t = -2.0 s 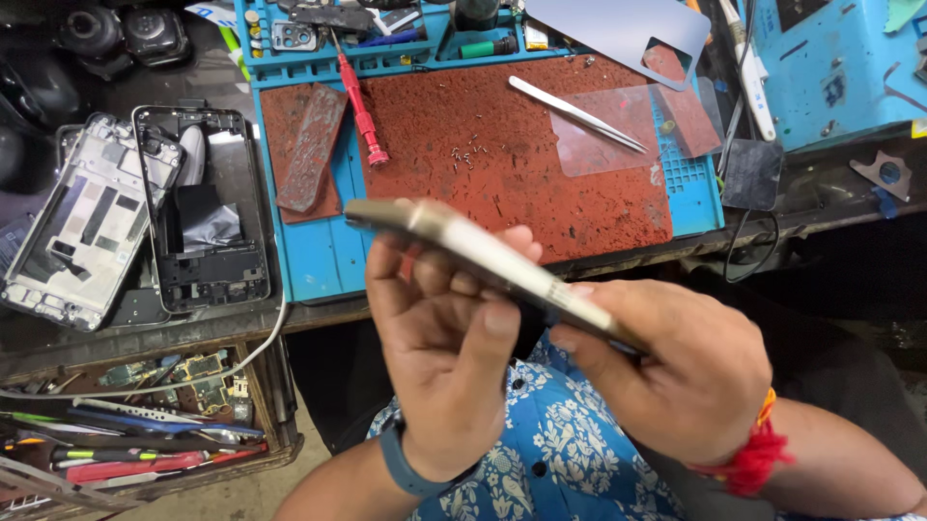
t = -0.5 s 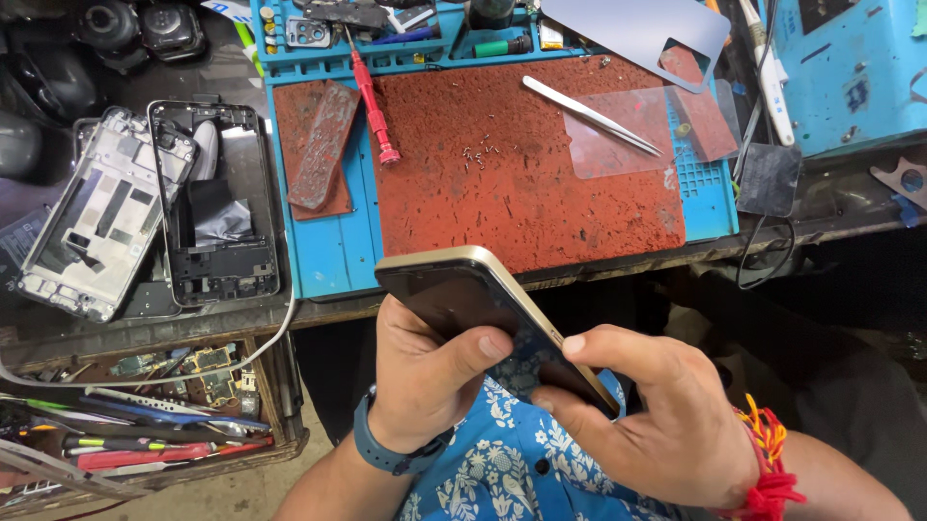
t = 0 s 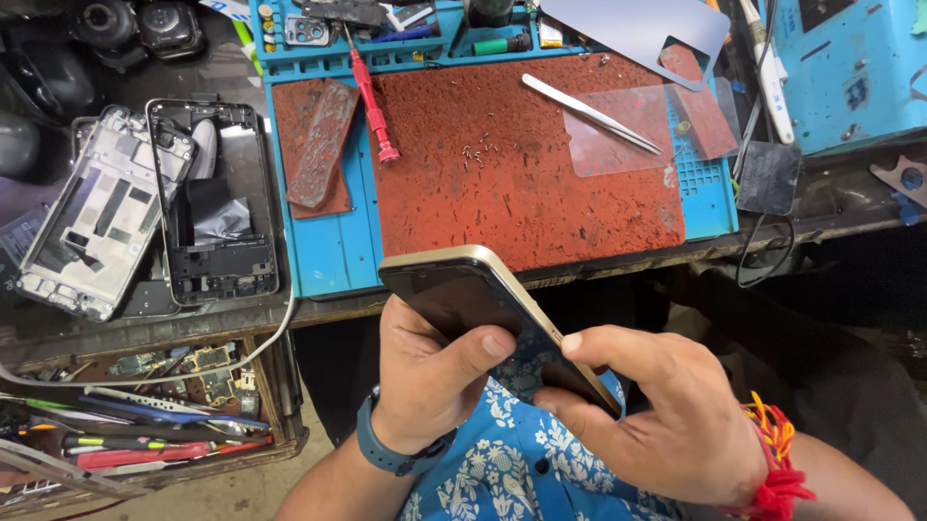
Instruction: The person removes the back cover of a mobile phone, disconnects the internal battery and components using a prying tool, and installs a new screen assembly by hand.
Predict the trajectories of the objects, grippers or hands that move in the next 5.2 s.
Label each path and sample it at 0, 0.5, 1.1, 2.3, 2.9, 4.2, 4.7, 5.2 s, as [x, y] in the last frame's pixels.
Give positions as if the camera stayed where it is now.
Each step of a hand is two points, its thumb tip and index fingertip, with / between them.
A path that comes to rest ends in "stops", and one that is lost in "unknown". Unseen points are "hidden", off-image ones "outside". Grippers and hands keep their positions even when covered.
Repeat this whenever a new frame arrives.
gold-framed smartphone: [503, 330] [508, 355] [530, 381] [524, 373] [509, 353] [540, 363] [536, 366] [526, 366]
left hand: [501, 341]/[504, 298] [486, 335]/[498, 284] [520, 360]/[526, 302] [536, 366]/[542, 305] [516, 353]/[518, 299] [495, 399]/[513, 227] [510, 415]/[543, 258] [502, 421]/[552, 293]
right hand: [547, 402]/[578, 342] [600, 395]/[570, 353] [594, 395]/[578, 388] [603, 388]/[594, 381] [573, 448]/[563, 374] [597, 357]/[552, 311] [593, 359]/[553, 327] [589, 362]/[547, 316]

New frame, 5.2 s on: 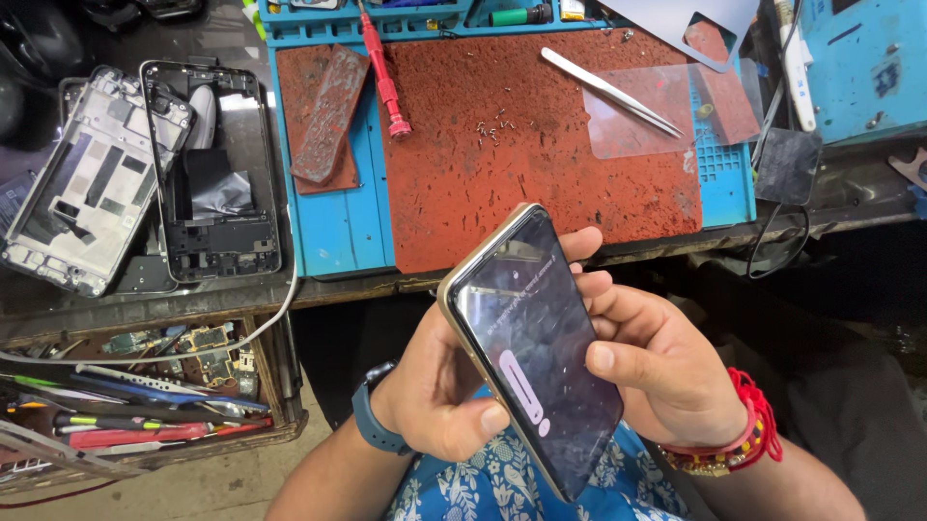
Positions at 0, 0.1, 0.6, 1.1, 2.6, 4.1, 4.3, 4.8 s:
gold-framed smartphone: [533, 350] [533, 350] [530, 354] [528, 352] [529, 239] [521, 270] stops
silver tweezers: [610, 93] [610, 93] [610, 93] [610, 93] [610, 93] [613, 88] [633, 136] [696, 292]
left hand: [514, 407]/[564, 275] [513, 407]/[565, 265] [500, 414]/[565, 270] [496, 419]/[557, 251] [508, 269]/[486, 210] [485, 332]/[486, 308] [489, 335]/[488, 310] [490, 324]/[489, 314]
right hand: [597, 348]/[554, 300] [599, 349]/[555, 297] [591, 353]/[549, 302] [593, 351]/[555, 302] [582, 262]/[568, 224] [683, 145]/[684, 117] [742, 174]/[741, 127] [694, 351]/[699, 313]

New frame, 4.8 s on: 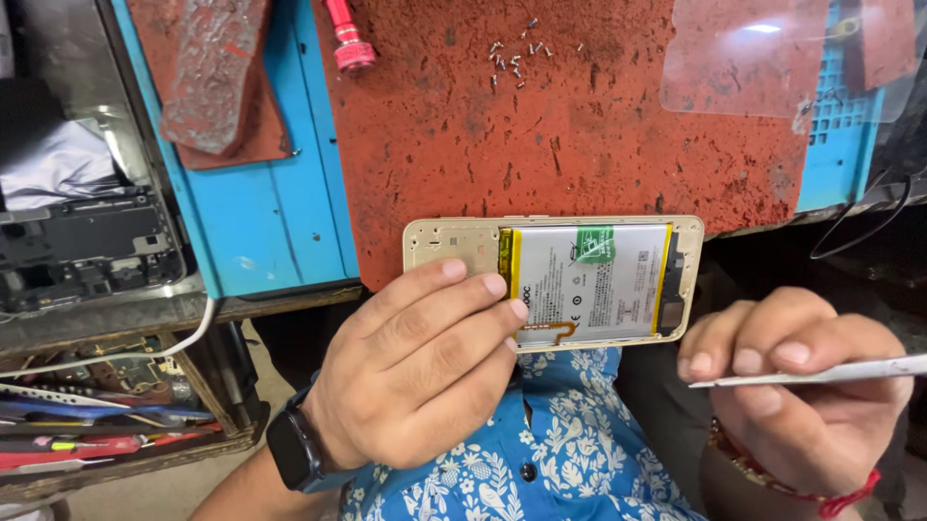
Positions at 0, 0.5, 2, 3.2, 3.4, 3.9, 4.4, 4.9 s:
gold-framed smartphone: [552, 284] [559, 241] [535, 202] stops
silver tweezers: [826, 373] [831, 316] [704, 249] [741, 217] [746, 213] [809, 222] [832, 261] [746, 359]
left hand: [499, 355]/[501, 347] [517, 335]/[525, 325] [502, 305]/[507, 269] [518, 260]/[506, 120] [514, 261]/[505, 118] [512, 269]/[501, 105] [515, 279]/[528, 146] [516, 277]/[539, 188]
right hand: [756, 390]/[783, 354] [766, 333]/[786, 314] [591, 286]/[698, 202] [598, 266]/[701, 186] [594, 259]/[710, 182] [627, 255]/[733, 183] [642, 253]/[755, 206] [641, 278]/[740, 278]

